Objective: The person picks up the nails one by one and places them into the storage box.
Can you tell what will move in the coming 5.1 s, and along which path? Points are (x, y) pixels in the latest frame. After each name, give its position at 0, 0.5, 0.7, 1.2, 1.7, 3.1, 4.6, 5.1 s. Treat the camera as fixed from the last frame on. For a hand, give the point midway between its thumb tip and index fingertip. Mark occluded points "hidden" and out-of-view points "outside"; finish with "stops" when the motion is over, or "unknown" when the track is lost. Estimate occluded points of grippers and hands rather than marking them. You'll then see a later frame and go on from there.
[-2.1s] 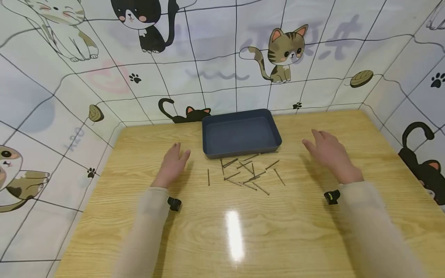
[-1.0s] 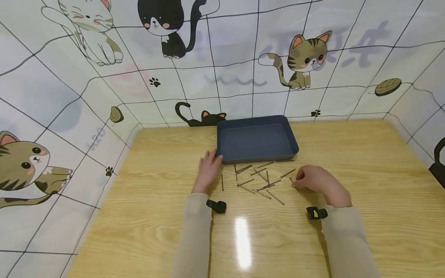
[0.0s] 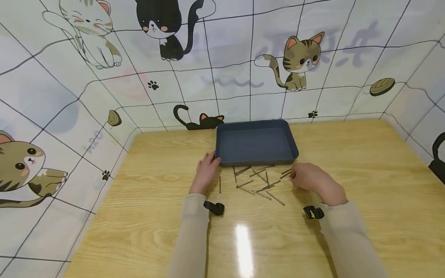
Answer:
metal nail: (287, 171) (292, 181) (292, 177) (283, 148) (278, 141) (270, 145) (266, 146) (266, 146)
right hand: (298, 182) (288, 173) (288, 169) (282, 151) (280, 137) (271, 141) (269, 154) (270, 153)

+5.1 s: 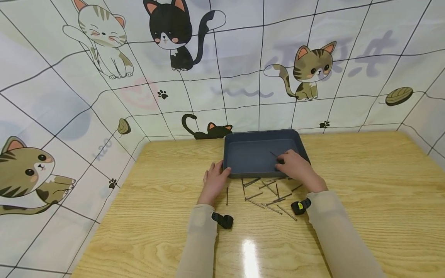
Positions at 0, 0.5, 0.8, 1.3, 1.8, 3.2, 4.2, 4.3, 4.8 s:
metal nail: (284, 197) (284, 197) (284, 197) (284, 197) (284, 197) (277, 189) (274, 153) (274, 153) (274, 149)
right hand: (279, 163) (281, 155) (279, 153) (281, 175) (284, 191) (282, 189) (278, 159) (278, 159) (278, 154)

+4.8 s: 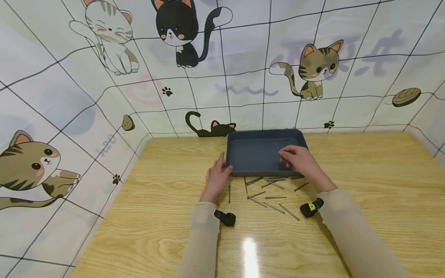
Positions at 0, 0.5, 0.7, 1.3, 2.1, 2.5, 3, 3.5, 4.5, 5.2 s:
metal nail: (278, 148) (277, 151) (276, 156) (275, 156) (274, 156) (274, 155) (275, 156) (276, 156) (278, 160) (278, 160)
right hand: (282, 153) (281, 155) (282, 155) (280, 158) (279, 157) (280, 157) (281, 157) (282, 155) (288, 160) (296, 173)

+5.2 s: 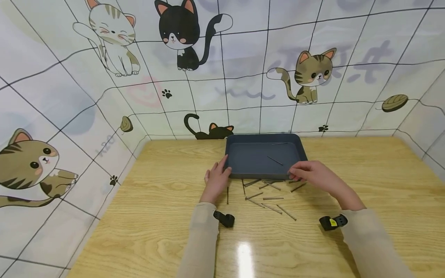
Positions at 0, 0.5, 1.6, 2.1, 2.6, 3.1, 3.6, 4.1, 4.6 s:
metal nail: (298, 187) (298, 187) (297, 192) (298, 191) (295, 193) (292, 187) (292, 187) (290, 180) (286, 165)
right hand: (293, 173) (299, 181) (303, 190) (304, 194) (295, 191) (293, 188) (294, 186) (291, 178) (288, 164)

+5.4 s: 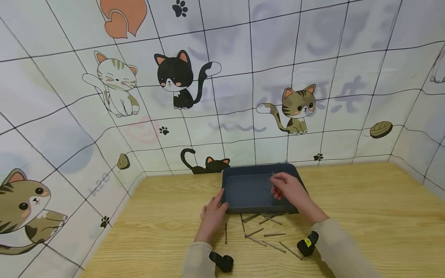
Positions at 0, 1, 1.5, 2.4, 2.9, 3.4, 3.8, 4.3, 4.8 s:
metal nail: (273, 178) (264, 181) (262, 187) (262, 189) (265, 189) stops
right hand: (274, 179) (268, 184) (269, 190) (270, 194) (271, 194) (273, 195) (270, 193) (273, 191) (277, 195)

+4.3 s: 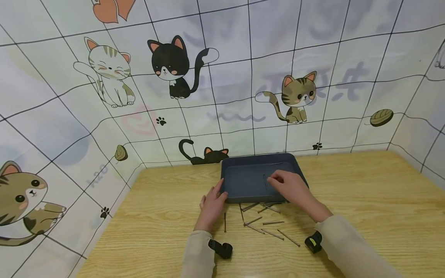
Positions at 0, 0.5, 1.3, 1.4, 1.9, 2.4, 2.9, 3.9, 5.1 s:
metal nail: hidden hidden hidden hidden hidden (290, 200) (291, 202) (285, 205) (269, 177)
right hand: (272, 182) (275, 186) (283, 186) (283, 186) (291, 202) (290, 206) (294, 207) (294, 211) (273, 177)

